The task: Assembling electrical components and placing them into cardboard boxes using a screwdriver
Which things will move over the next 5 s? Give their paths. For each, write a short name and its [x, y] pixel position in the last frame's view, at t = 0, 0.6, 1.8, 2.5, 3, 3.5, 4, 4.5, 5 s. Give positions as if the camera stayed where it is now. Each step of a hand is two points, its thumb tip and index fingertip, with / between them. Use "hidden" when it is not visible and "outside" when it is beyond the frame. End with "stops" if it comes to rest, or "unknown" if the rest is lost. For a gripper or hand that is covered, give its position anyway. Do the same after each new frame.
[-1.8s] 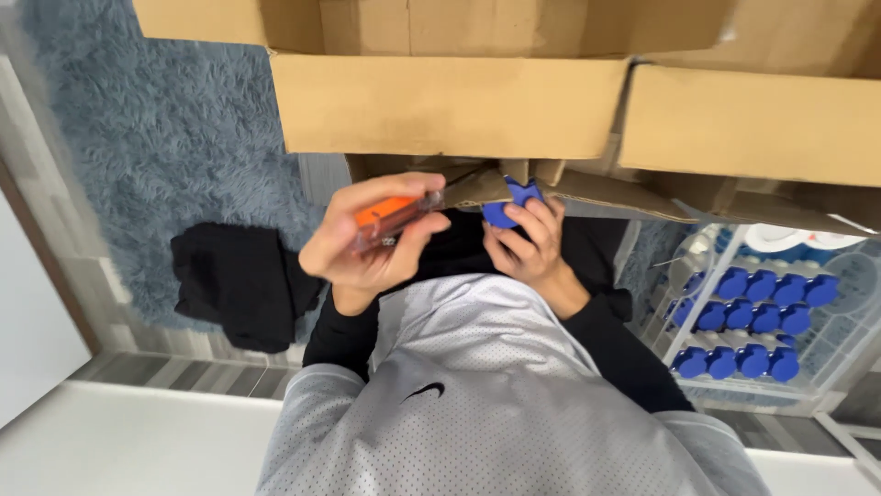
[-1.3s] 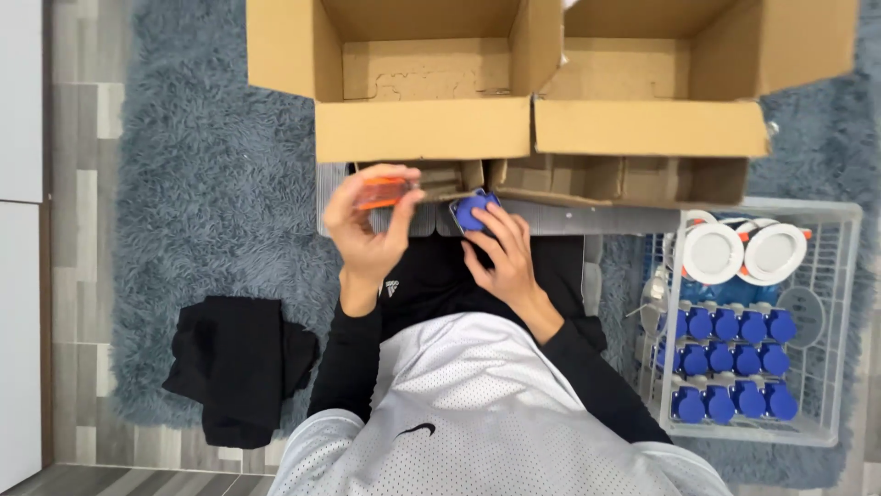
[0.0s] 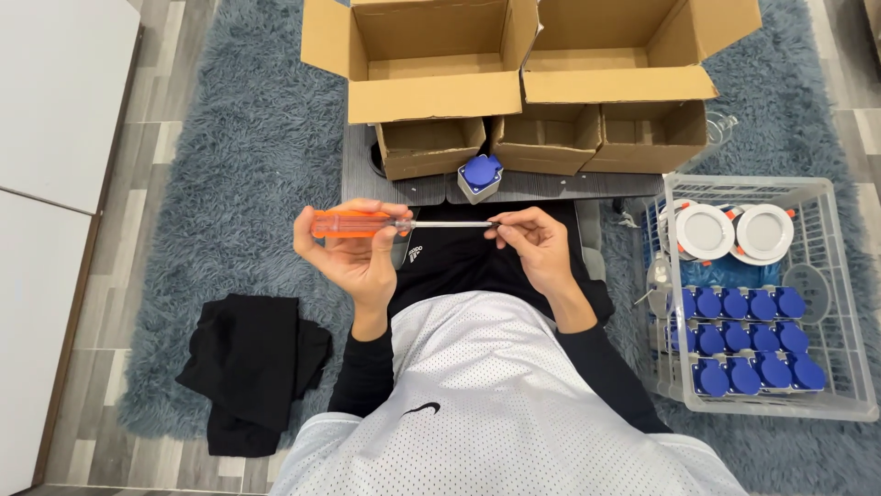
orange-handled screwdriver: [399, 223] [402, 206] [408, 122] [432, 132] [433, 133] [445, 122] [457, 110] stops
left hand: [393, 222]/[304, 205] [384, 198]/[301, 184] [407, 104]/[371, 83] [428, 105]/[416, 109] [427, 107]/[414, 107] unknown
right hand: [502, 227]/[501, 219] [512, 218]/[518, 216] [472, 189]/[477, 190] [476, 194]/[508, 188] [479, 194]/[494, 169] stops

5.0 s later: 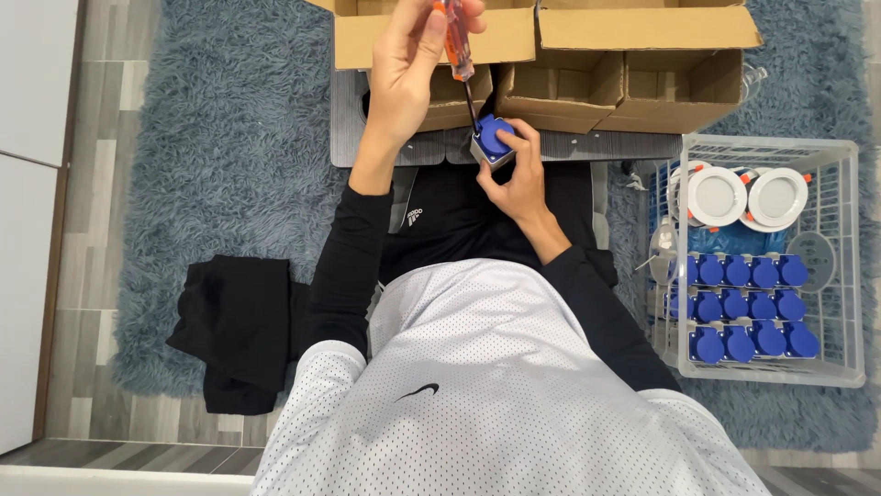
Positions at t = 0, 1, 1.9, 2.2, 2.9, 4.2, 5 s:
orange-handled screwdriver: [461, 61] [469, 65] [466, 70] [469, 70] [467, 70] [469, 79] [475, 70]
left hand: [440, 18]/outside [465, 33]/[472, 8] [481, 39]/[470, 1] [451, 34]/outside [453, 37]/[471, 5] [475, 41]/[470, 43] [490, 46]/[486, 27]

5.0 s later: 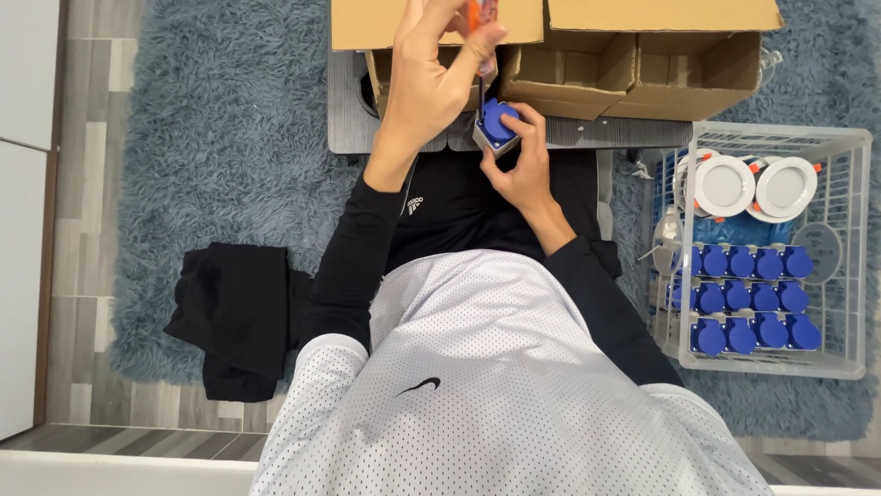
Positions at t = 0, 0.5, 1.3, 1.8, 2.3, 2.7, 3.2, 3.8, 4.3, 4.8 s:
orange-handled screwdriver: [480, 52] [487, 58] [504, 37] [469, 165] [486, 240] stops
white socket with blue cap: [497, 125] [496, 126] [497, 127] [496, 125] [495, 126] [491, 146] [475, 182] [486, 185] [477, 187] [484, 187]
left hand: [496, 26]/[492, 5] [481, 26]/outside [510, 55]/outside [495, 199]/[499, 157] [491, 250]/[505, 244] [451, 172]/[463, 159] [449, 171]/[471, 159] [487, 216]/[474, 158] [461, 178]/[476, 163] [485, 214]/[476, 165]
right hand: [487, 148]/[504, 118] [487, 147]/[504, 118] [487, 149]/[504, 118] [484, 151]/[503, 117] [479, 146]/[502, 113] [484, 164]/[517, 131] [470, 206]/[497, 164] [486, 190]/[495, 158] [473, 208]/[480, 171] [493, 191]/[490, 160]

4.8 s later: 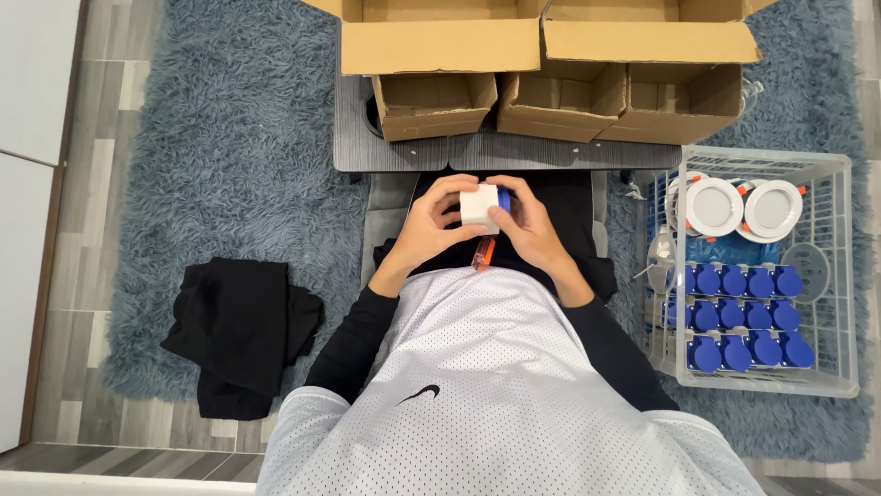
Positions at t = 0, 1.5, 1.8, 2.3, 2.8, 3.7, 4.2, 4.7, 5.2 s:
left hand: [485, 231]/[477, 184] [458, 197]/[473, 184] [468, 208]/[473, 183] [485, 235]/[474, 181] [454, 196]/[476, 190] [456, 201]/[469, 180] [479, 224]/[471, 183] [468, 210]/[467, 173] [467, 205]/[477, 187]
right hand: [494, 209]/[490, 179] [475, 230]/[483, 188] [476, 231]/[488, 179] [486, 213]/[493, 173] [476, 234]/[477, 198] [483, 230]/[485, 184] [495, 209]/[492, 174] [480, 230]/[488, 179] [479, 233]/[478, 196]

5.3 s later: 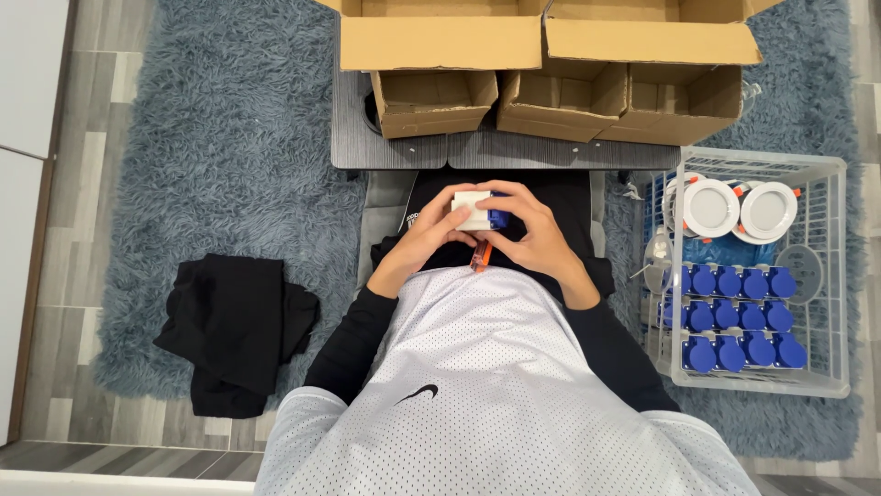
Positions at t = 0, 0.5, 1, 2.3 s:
left hand: [467, 207]/[478, 186] [487, 241]/[475, 180] [470, 206]/[475, 182] [500, 226]/[506, 210]
right hand: [479, 232]/[476, 201] [492, 211]/[494, 175] [480, 229]/[482, 187] unknown

